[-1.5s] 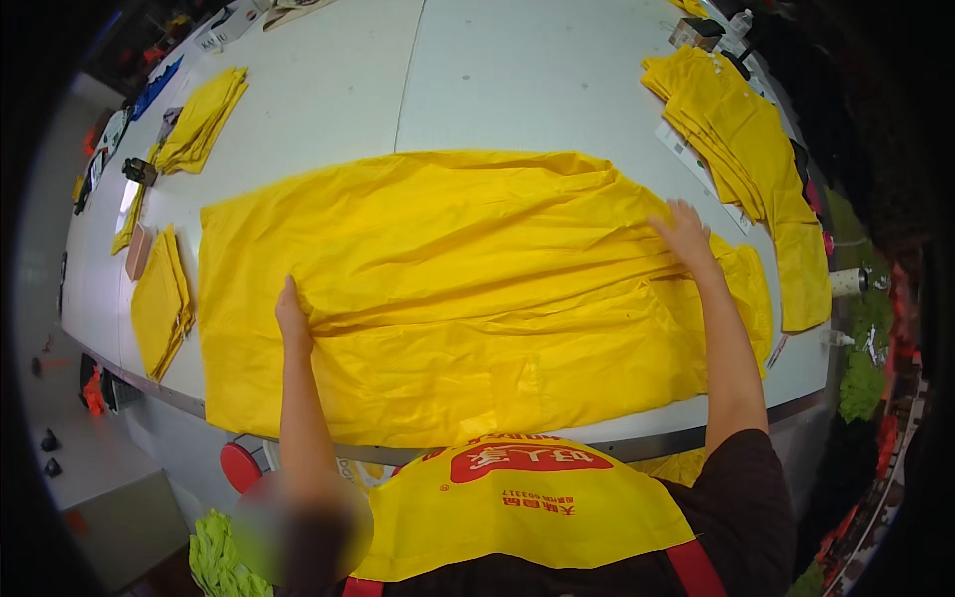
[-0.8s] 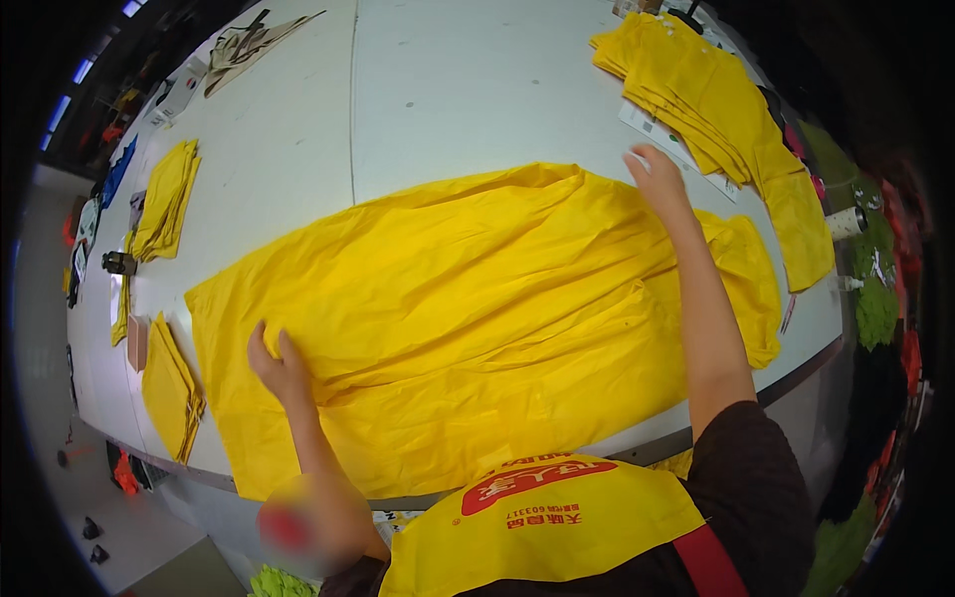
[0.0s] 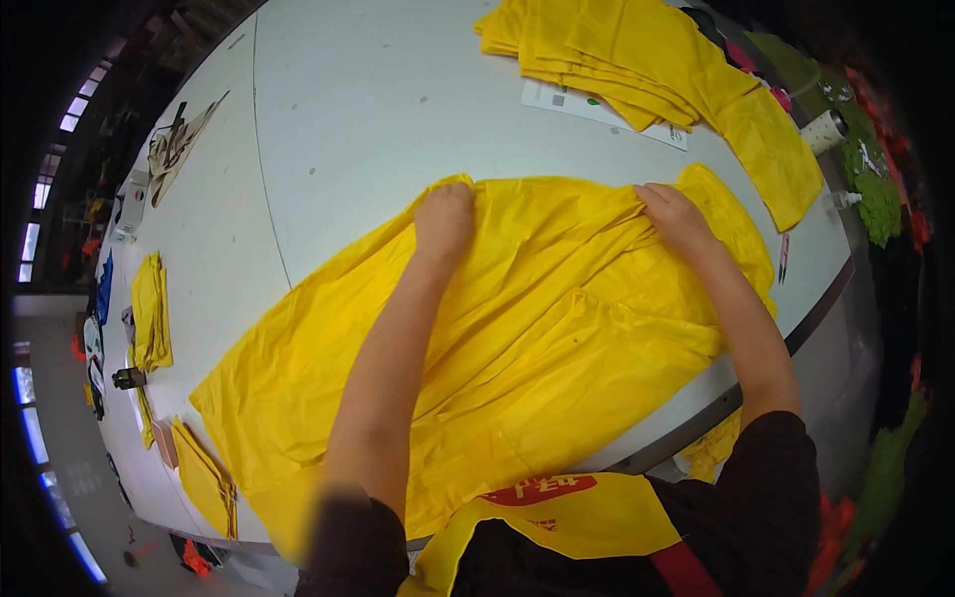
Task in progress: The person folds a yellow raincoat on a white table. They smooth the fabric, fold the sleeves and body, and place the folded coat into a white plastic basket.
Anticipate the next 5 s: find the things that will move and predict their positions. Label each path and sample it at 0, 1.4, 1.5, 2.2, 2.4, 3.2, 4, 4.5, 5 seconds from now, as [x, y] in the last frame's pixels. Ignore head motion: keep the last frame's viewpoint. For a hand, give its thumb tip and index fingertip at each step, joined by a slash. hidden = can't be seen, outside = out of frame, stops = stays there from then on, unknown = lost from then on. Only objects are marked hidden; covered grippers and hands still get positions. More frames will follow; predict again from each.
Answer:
yellow raincoat: [500, 336] [420, 372] [404, 379] [392, 387] [372, 438] [404, 432] [381, 453] [379, 477] [368, 456]
left hand: [469, 194]/[458, 200] [257, 380]/[251, 387] [249, 361]/[243, 365] [258, 376]/[249, 369] [250, 440]/[237, 438] [349, 519]/[345, 515] [286, 468]/[264, 460] [284, 502]/[278, 496] [291, 500]/[281, 489]
right hand: [650, 207]/[639, 189] [461, 188]/[454, 178] [459, 185]/[452, 171] [478, 182]/[464, 169] [571, 242]/[538, 243] [637, 352]/[601, 340] [430, 513]/[403, 487] [305, 480]/[309, 458] [312, 520]/[321, 495]

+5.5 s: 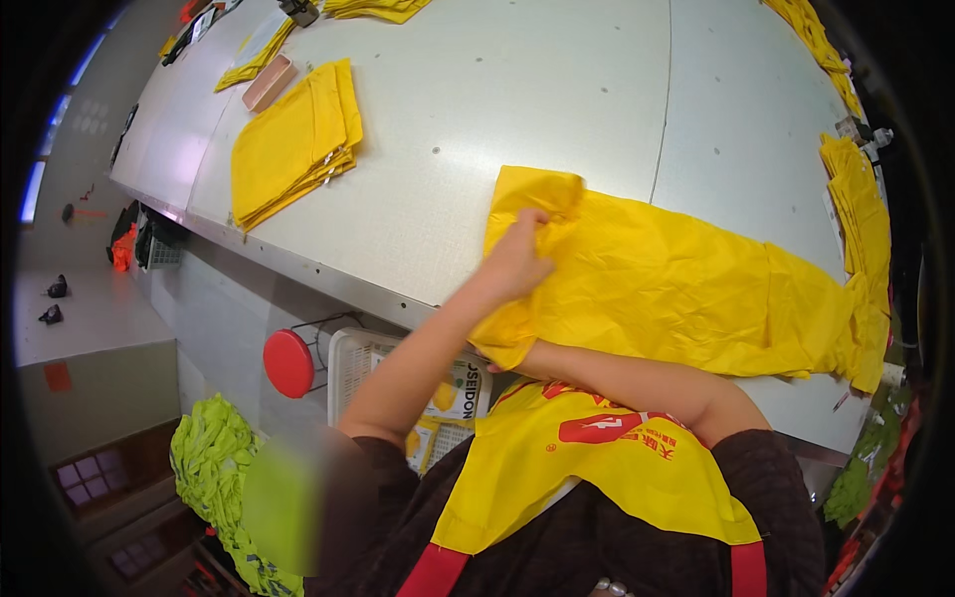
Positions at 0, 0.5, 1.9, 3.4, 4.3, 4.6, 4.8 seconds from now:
yellow raincoat: [671, 284] [683, 284] [744, 312] [634, 272] [647, 283] stops
left hand: [541, 255]/[534, 213] [533, 271]/[512, 246] [618, 392]/[626, 370] unknown
right hand: [477, 354]/[468, 339] [549, 235]/[545, 227] [460, 199]/[449, 186] [784, 277]/[788, 281] [785, 317]/[781, 326] stops

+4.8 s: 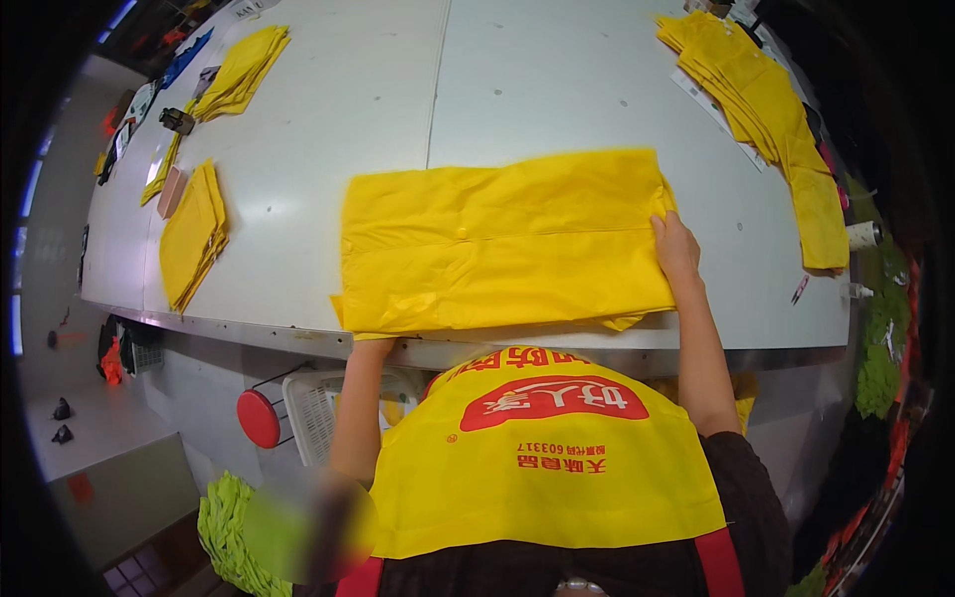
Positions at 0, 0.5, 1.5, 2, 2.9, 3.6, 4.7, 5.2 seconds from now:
yellow raincoat: [507, 243] [521, 246] [504, 252] [518, 250] [601, 233] [572, 226] [553, 260] [552, 263]
right hand: [654, 218]/[667, 229] [668, 220]/[673, 230] [589, 214]/[623, 183] [489, 242]/[504, 208] [560, 237]/[545, 227] [649, 242]/[643, 236] [617, 270]/[621, 257] [555, 210]/[564, 180]

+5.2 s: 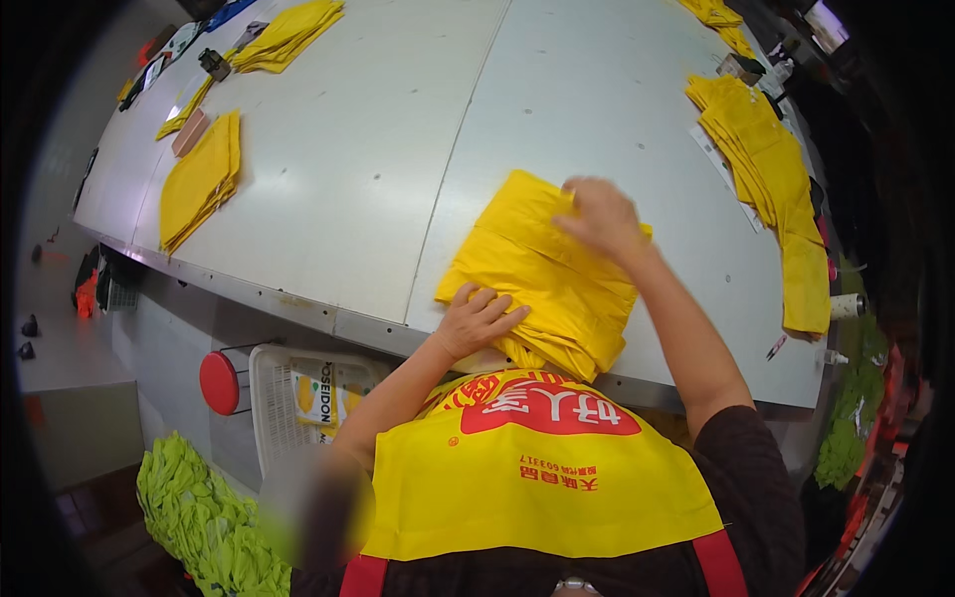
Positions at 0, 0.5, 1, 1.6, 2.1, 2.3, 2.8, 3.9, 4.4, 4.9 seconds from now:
yellow raincoat: [549, 276] [553, 286] [528, 267] [586, 298] [588, 302] [593, 299] [613, 295] [531, 282] [517, 282] [492, 287]
yellow drawstring pouch: [198, 181] [198, 181] [198, 181] [205, 175] [296, 173] [420, 210] [448, 217] [417, 182] [453, 136] [521, 171]
left hand: [504, 323]/[522, 309] [516, 320]/[521, 309] [551, 320]/[562, 299] [241, 166]/[236, 169] [347, 195]/[345, 199] [463, 285]/[462, 275] [453, 270]/[451, 261] [461, 246]/[464, 236] [480, 263]/[456, 215] [438, 280]/[445, 239]
right hand: [562, 227]/[576, 202] [560, 235]/[558, 256] [548, 325]/[557, 244] [592, 313]/[601, 273] [595, 312]/[599, 276] [602, 302]/[607, 264] [624, 293]/[629, 256] [523, 256]/[531, 217] [521, 228]/[512, 200] [531, 219]/[539, 196]

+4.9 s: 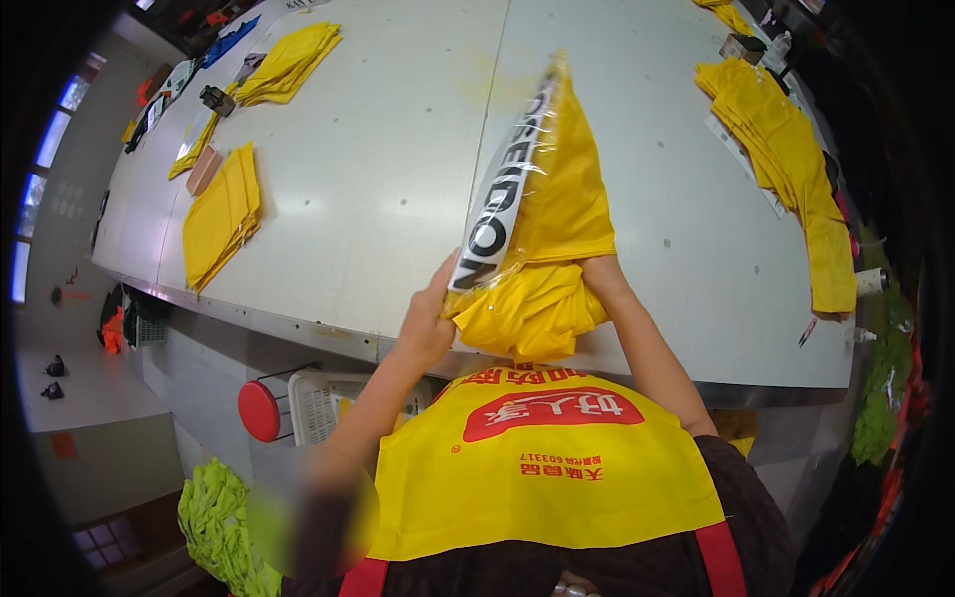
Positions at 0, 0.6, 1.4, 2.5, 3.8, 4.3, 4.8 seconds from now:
yellow raincoat: [530, 306] [536, 311] [555, 253] [529, 240] hidden hidden hidden
yellow drawstring pouch: [545, 187] [540, 205] [572, 145] [544, 169] [557, 173] [549, 163] [540, 172]
left hand: [477, 306]/[480, 265] [461, 316]/[467, 303] [525, 288]/[526, 286] [550, 297]/[539, 316] [573, 255]/[561, 255] [561, 243]/[540, 248] [558, 249]/[542, 255]
right hand: [561, 234]/[565, 209] [569, 222]/[571, 198] [593, 166]/[594, 149] [539, 250]/[529, 225] unknown

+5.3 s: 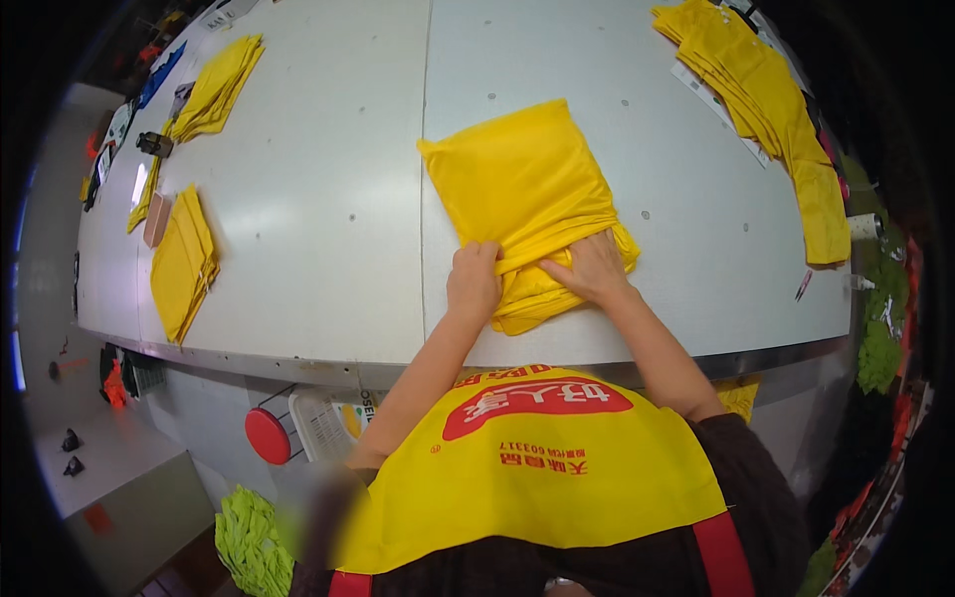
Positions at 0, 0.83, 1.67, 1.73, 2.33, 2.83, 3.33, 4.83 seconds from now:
yellow raincoat: [537, 287] [499, 292] [472, 291] [474, 291] [474, 277] [475, 286] [463, 281] [448, 255]
yellow drawstring pouch: [518, 179] [516, 192] [496, 191] [497, 192] [494, 179] [502, 181] stops
left hand: [493, 271]/[497, 252] [564, 310]/[577, 259] [535, 296]/[555, 271] [534, 296]/[553, 271] [534, 277]/[549, 255] [552, 314]/[560, 280] [424, 279]/[423, 267] [479, 302]/[476, 286]
right hand: [549, 261]/[555, 223] [591, 257]/[588, 249] [587, 270]/[584, 266] [576, 269]/[574, 261] [578, 232]/[581, 230] [577, 271]/[570, 255] [479, 308]/[455, 251] [481, 247]/[464, 232]

